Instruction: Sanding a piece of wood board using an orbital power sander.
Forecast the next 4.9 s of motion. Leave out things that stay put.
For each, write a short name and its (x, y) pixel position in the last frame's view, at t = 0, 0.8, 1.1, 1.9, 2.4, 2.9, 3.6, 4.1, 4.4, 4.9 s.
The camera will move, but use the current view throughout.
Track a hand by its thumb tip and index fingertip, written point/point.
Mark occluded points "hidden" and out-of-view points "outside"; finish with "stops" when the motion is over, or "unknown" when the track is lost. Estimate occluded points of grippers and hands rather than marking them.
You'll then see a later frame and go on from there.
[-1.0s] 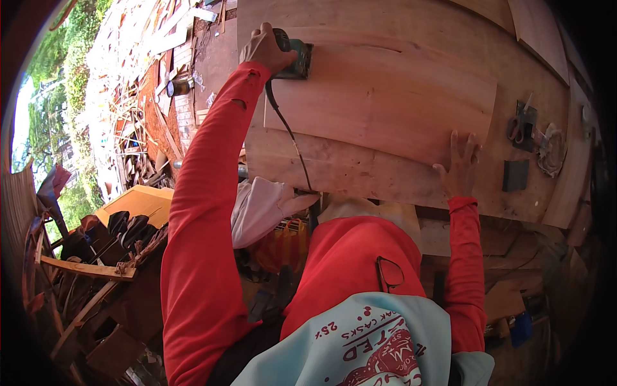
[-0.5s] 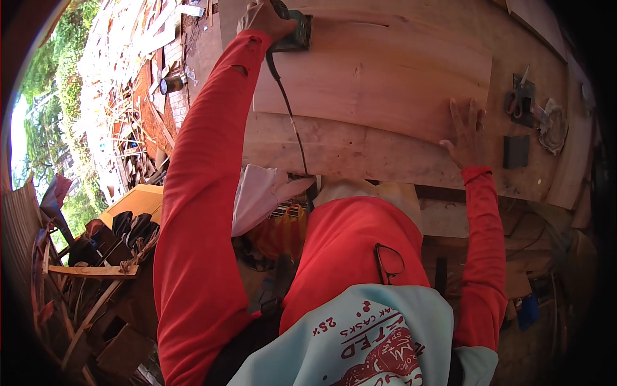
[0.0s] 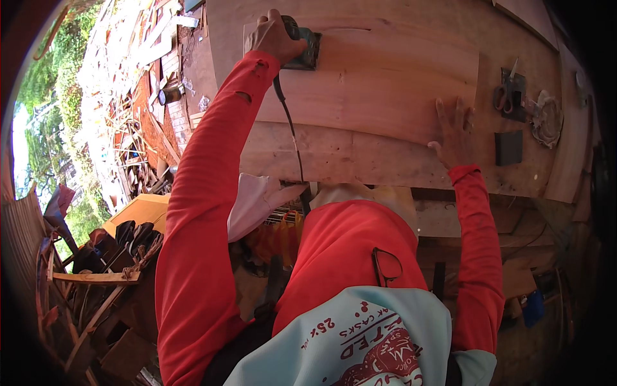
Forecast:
green orbital power sander: (300, 46) (310, 35) (323, 31) (346, 36) (366, 44) (387, 37) (427, 48) (449, 59) (461, 61) (471, 61)
left hand: (301, 40)/(273, 20) (314, 29)/(284, 9) (328, 26)/(296, 2) (351, 29)/(320, 2) (373, 37)/(345, 6) (391, 33)/outside (433, 48)/(412, 11) (457, 57)/(442, 20) (467, 60)/(456, 22) (482, 59)/(478, 26)
right hand: (436, 143)/(439, 99) (431, 141)/(436, 99) (431, 142)/(437, 99) (436, 145)/(434, 101) (432, 143)/(431, 101) (429, 142)/(429, 101) (433, 129)/(431, 100) (427, 136)/(432, 107) stops

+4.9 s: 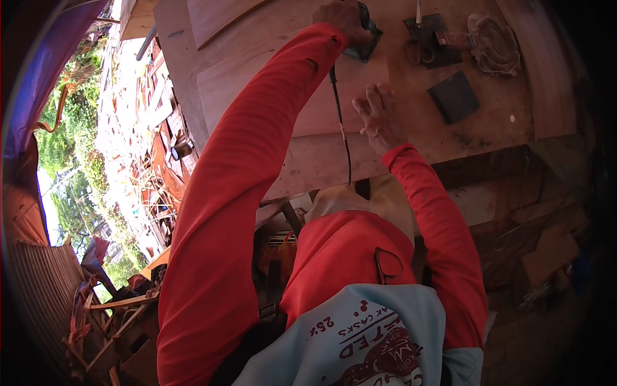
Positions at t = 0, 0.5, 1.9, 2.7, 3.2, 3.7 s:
green orbital power sander: (362, 36) (298, 63) (332, 49) (357, 8) (301, 29) (291, 62)
left hand: (370, 28)/outside (301, 59)/(274, 43) (293, 179)/(290, 178) (305, 158)/(303, 157) (304, 149)/(298, 149) (305, 159)/(305, 156)
right hand: (367, 124)/(357, 99) (348, 110)/(346, 85) (341, 48)/(316, 28) (356, 13)/outside (293, 22)/(272, 13) (281, 67)/(259, 52)

